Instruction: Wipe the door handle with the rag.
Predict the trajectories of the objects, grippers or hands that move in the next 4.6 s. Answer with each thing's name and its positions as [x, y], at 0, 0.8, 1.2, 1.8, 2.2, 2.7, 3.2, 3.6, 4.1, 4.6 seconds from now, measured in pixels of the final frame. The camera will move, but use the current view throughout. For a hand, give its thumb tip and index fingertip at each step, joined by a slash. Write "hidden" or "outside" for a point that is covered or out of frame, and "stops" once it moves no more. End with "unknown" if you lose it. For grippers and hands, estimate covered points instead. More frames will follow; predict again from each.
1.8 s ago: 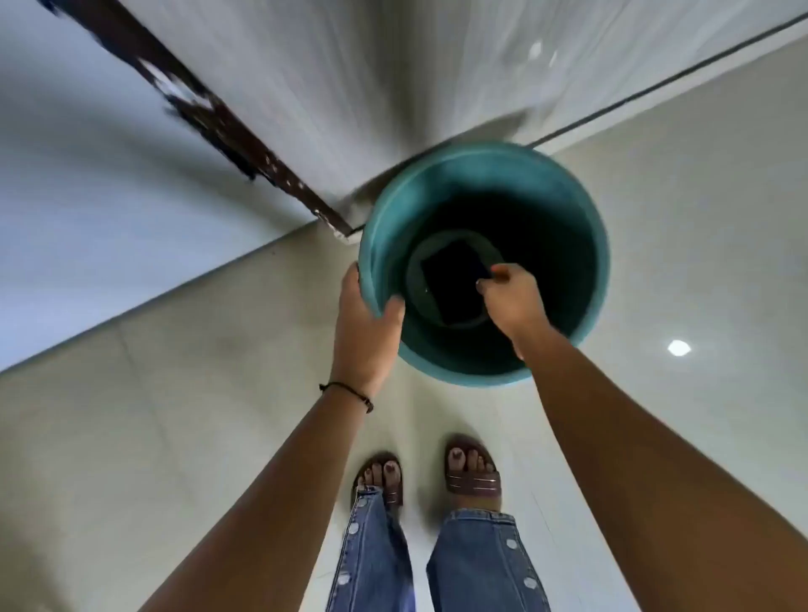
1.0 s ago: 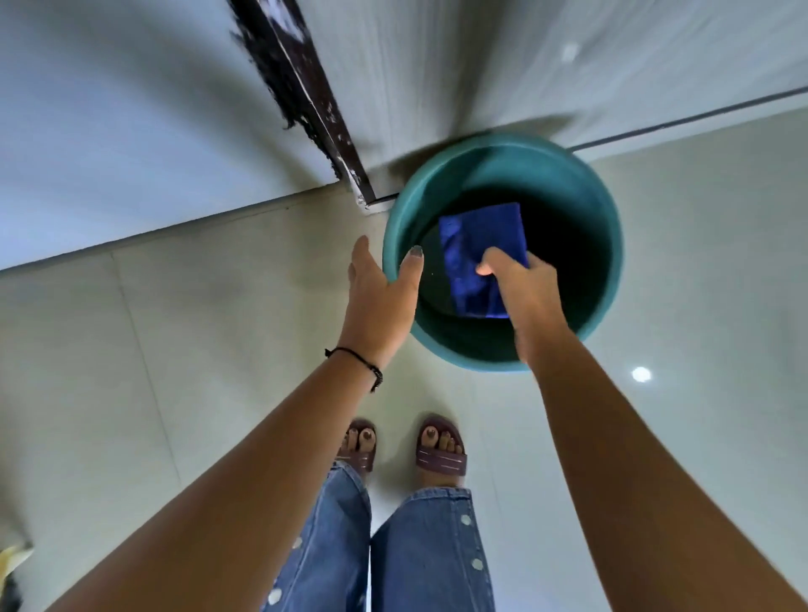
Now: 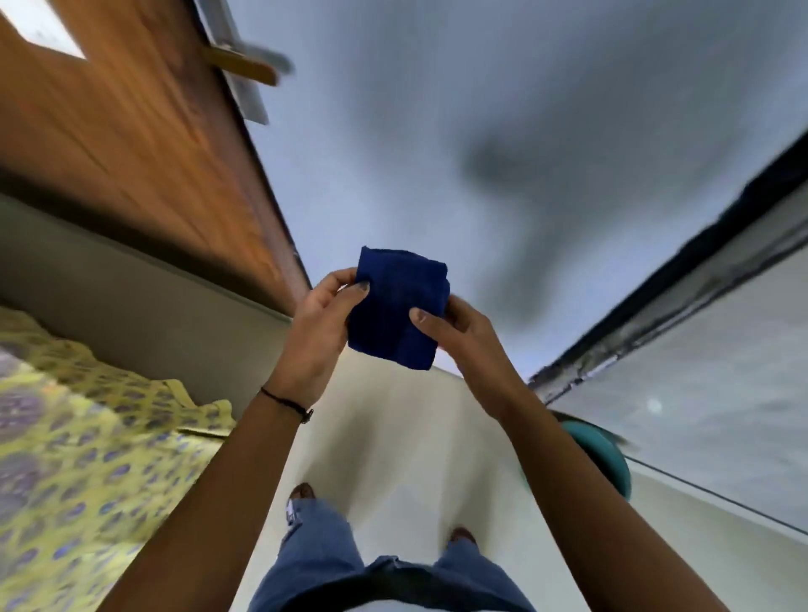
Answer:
dark blue rag: [398, 307] [252, 32] [232, 64] [240, 62] [243, 61] [241, 64] [269, 75] [282, 87] [237, 84] [229, 92]
left hand: [363, 286]/[375, 276] [136, 36]/outside [153, 16]/outside [158, 27]/outside [168, 33]/outside stops
right hand: [409, 316]/[417, 292] [239, 43]/[239, 8] [185, 59]/[208, 51] [224, 65]/[241, 49] [224, 63]/[245, 51] [219, 75]/[225, 52] [258, 78]/[262, 55] [276, 89]/[291, 71] [248, 76]/[252, 64] [229, 86]/[244, 76]

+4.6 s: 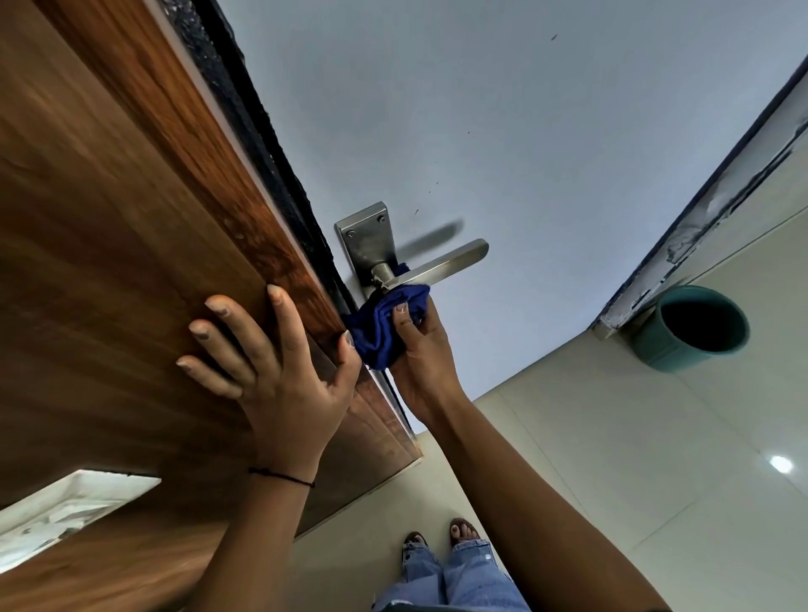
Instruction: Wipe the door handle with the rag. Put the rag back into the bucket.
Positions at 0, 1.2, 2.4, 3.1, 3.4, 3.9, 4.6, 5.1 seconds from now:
dark blue rag: [385, 321] [464, 310] [455, 289] [462, 304] [397, 323] [432, 328] outside outside
left hand: [338, 325]/[264, 281] [350, 323]/[265, 288] [345, 323]/[265, 284] [344, 324]/[268, 285] [341, 325]/[266, 285] [380, 332]/[312, 286] outside outside
right hand: [394, 312]/[393, 287] [465, 302]/[494, 281] [457, 295]/[472, 247] [472, 297]/[461, 275] [403, 316]/[400, 289] [441, 322]/[454, 290] outside outside

